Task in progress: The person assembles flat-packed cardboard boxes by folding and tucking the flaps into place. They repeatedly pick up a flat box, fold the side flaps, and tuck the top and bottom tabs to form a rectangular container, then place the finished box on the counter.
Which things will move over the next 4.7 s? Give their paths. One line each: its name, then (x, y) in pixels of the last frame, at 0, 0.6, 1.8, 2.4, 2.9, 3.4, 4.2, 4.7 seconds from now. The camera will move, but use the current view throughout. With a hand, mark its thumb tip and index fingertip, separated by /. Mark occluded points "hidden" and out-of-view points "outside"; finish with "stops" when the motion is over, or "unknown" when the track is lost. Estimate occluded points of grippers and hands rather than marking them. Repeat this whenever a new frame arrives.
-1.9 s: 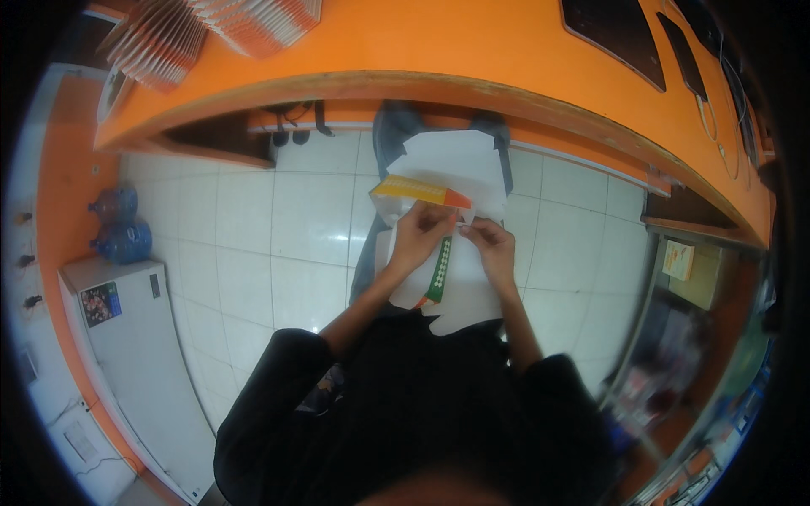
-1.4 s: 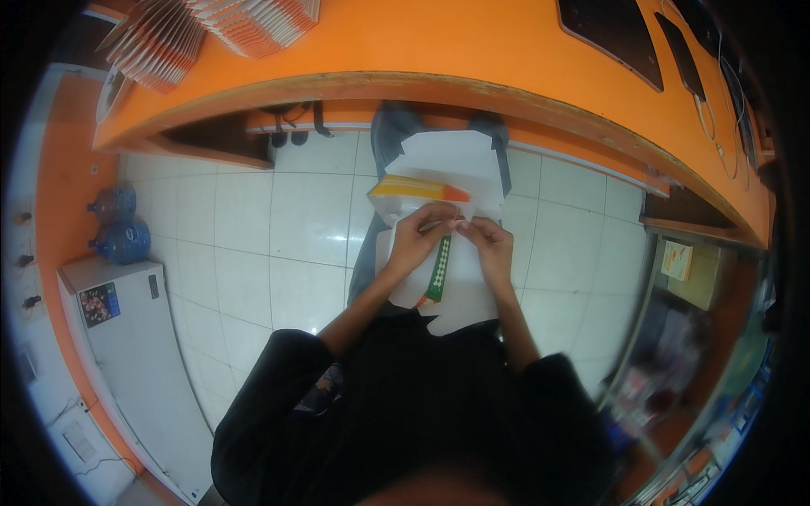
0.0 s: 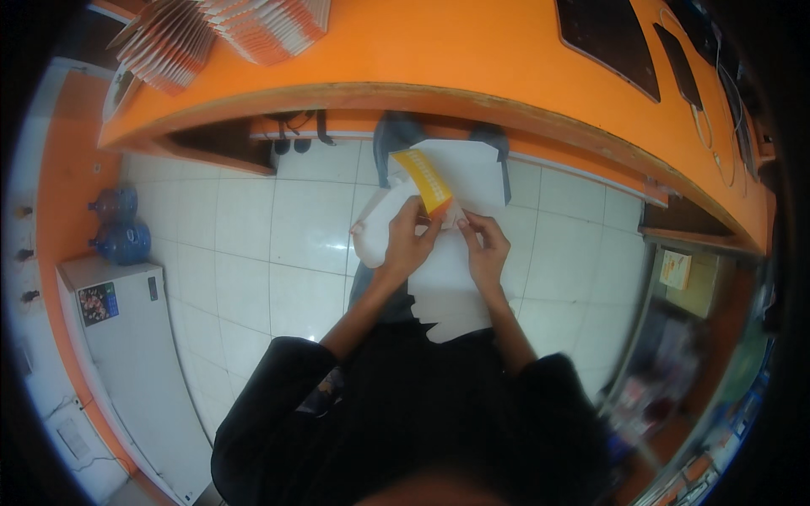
yellow, orange and green printed food box: (405, 221) (403, 218) (406, 218) (404, 218) (406, 217) (405, 219) (453, 198) (473, 184)
left hand: (439, 215)/(430, 200) (426, 216)/(423, 203) (433, 216)/(431, 212) (439, 218)/(435, 214) (442, 220)/(436, 216) (445, 223)/(446, 221) (383, 208)/(384, 180) (420, 213)/(412, 187)
right hand: (459, 225)/(463, 216) (447, 227)/(449, 217) (447, 225)/(449, 215) (453, 221)/(456, 211) (451, 226)/(456, 214) (453, 226)/(459, 207) (505, 220)/(516, 188) (482, 208)/(522, 184)

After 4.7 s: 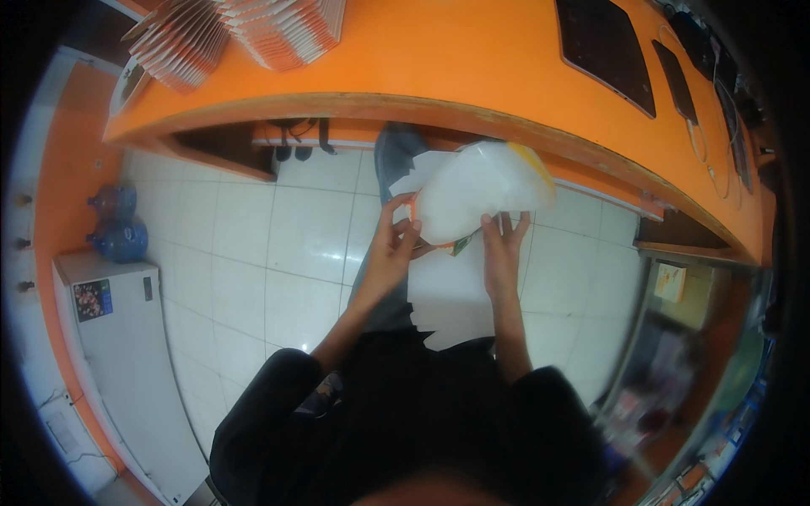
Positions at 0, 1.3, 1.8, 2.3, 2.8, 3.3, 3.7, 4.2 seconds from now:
yellow, orange and green printed food box: (473, 196) (453, 194) (450, 195) (454, 194) (454, 194) (461, 197) (459, 195) (460, 221)
left hand: (421, 222)/(414, 197) (434, 262)/(437, 215) (431, 259)/(438, 224) (435, 262)/(442, 226) (437, 258)/(444, 225) (433, 267)/(441, 236) (434, 263)/(439, 236) (433, 249)/(435, 235)
right hand: (481, 220)/(520, 197) (453, 268)/(463, 229) (453, 268)/(455, 242) (442, 274)/(441, 254) (455, 265)/(450, 250) (465, 266)/(470, 229) (467, 261)/(469, 234) (476, 252)/(477, 246)

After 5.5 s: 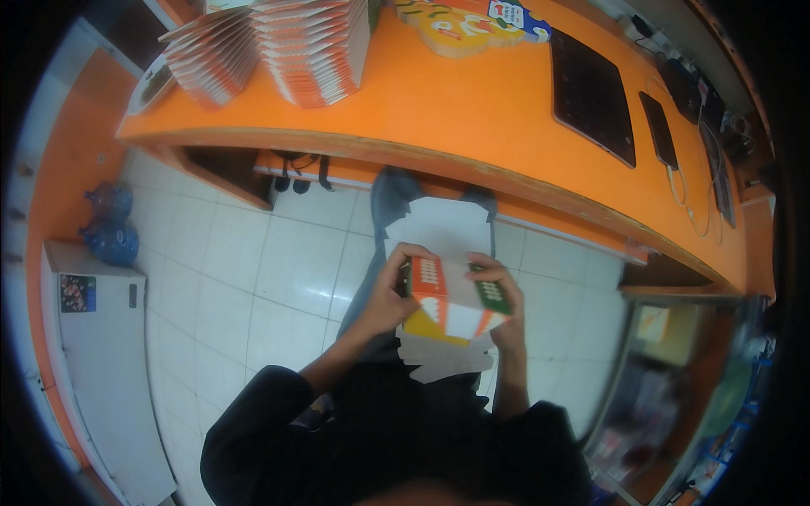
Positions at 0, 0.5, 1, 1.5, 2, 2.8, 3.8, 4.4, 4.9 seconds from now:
yellow, orange and green printed food box: (453, 297) (442, 283) (505, 85) (464, 43) (438, 58) (447, 107) (454, 125) (433, 114) (442, 81)
left hand: (437, 299)/(433, 257) (407, 268)/(402, 225) (425, 273)/(427, 244) (431, 279)/(434, 258) (425, 285)/(424, 261) (420, 263)/(419, 241) (421, 120)/(400, 78) (407, 98)/(386, 51) (409, 86)/(390, 27)
right hand: (461, 313)/(469, 279) (452, 320)/(474, 263) (537, 131)/(560, 95) (493, 111)/(526, 69) (450, 112)/(457, 69) (467, 171)/(476, 122) (476, 125)/(505, 133) (464, 114)/(486, 69) (455, 113)/(484, 49)

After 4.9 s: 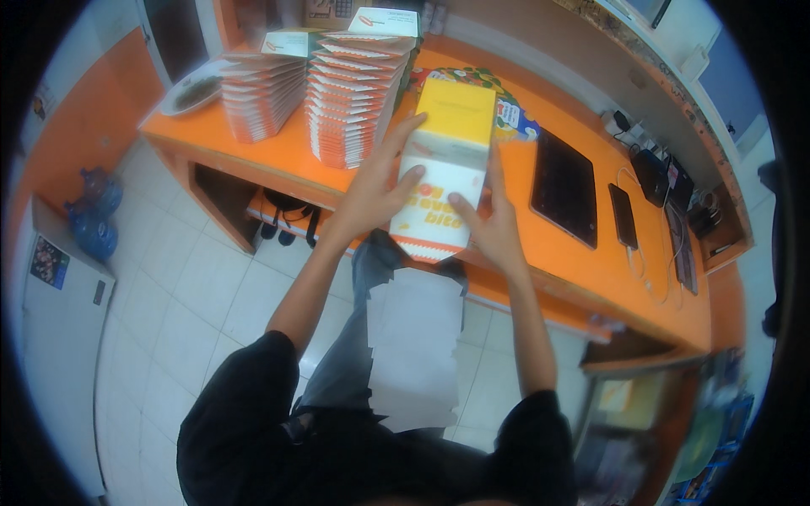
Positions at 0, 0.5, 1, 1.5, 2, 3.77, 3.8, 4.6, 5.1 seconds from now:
yellow, orange and green printed food box: (414, 349) (414, 349) (402, 346) (399, 357) stops
left hand: (420, 168)/(416, 116) (355, 216)/(354, 191) (376, 325)/(368, 298) (382, 334)/(379, 307) (401, 305)/(400, 296) (404, 332)/(406, 326) (404, 334)/(407, 327) (403, 335)/(409, 314) (407, 332)/(405, 302)
right hand: (452, 196)/(484, 145) (511, 265)/(525, 252) (427, 334)/(452, 316) (410, 296)/(404, 278) (425, 306)/(432, 298) (429, 331)/(435, 323) (430, 332)/(436, 325) (413, 338)/(412, 332) (427, 323)/(422, 315)

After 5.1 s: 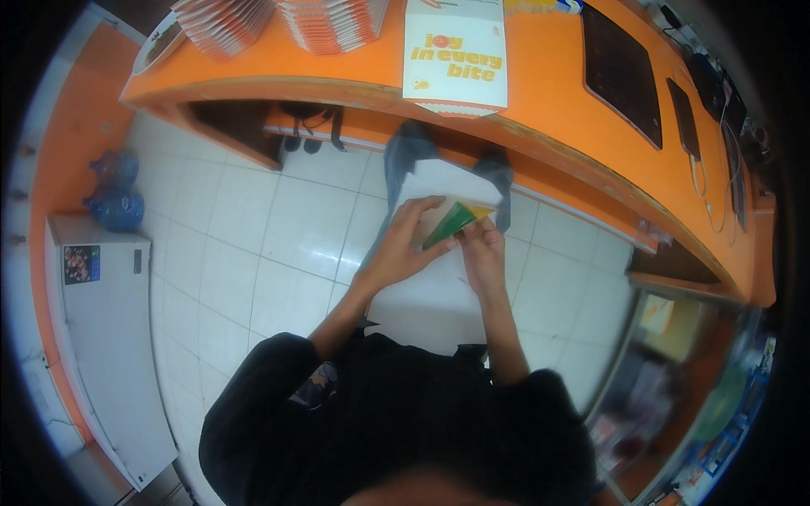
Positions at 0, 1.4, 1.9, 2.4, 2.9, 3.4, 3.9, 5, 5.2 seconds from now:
yellow, orange and green printed food box: (437, 264) (455, 257) (459, 257) (456, 261) (451, 249) (430, 221) (443, 227) (469, 274) (468, 275)
left hand: (445, 237)/(441, 201) (422, 222)/(421, 222) (436, 242)/(432, 232) (441, 247)/(445, 237) (427, 243)/(421, 218) (407, 208)/(402, 205) (417, 246)/(411, 248) (418, 259)/(419, 254) (417, 265)/(418, 261)
right hand: (468, 224)/(462, 215) (449, 246)/(453, 234) (446, 245)/(451, 234) (444, 246)/(455, 234) (456, 229)/(472, 203) (412, 273)/(421, 240) (437, 249)/(437, 244) (428, 265)/(428, 256) (429, 267)/(428, 259)

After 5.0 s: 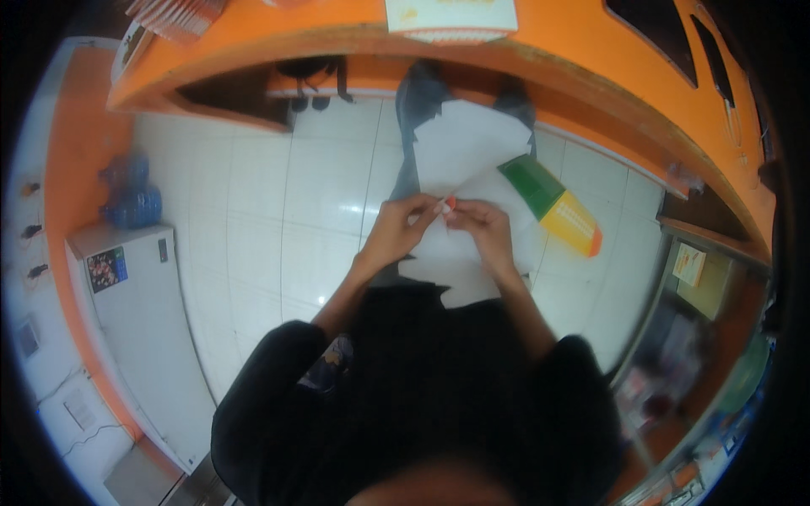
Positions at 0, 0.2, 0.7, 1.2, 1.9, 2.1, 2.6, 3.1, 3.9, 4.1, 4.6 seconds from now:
yellow, orange and green printed food box: (496, 221) (495, 223) (493, 218) (497, 219) (481, 165) (473, 149) (492, 169) (428, 168) (397, 206) (394, 198) (398, 188)
left hand: (439, 209)/(440, 203) (438, 215)/(439, 211) (439, 225)/(438, 219) (447, 216)/(442, 215) (430, 193)/(418, 180) (416, 188)/(407, 183) (444, 205)/(440, 179) (463, 209)/(462, 205) (471, 212)/(470, 199) (467, 210)/(464, 200) (465, 209)/(466, 198)
right hand: (450, 214)/(450, 204) (452, 216)/(451, 208) (452, 219)/(448, 213) (455, 213)/(452, 209) (501, 206)/(505, 186) (510, 209)/(516, 195) (488, 213)/(488, 206) (491, 212)/(491, 210) (481, 205)/(481, 201) (479, 212)/(479, 206) (477, 217)/(478, 210)

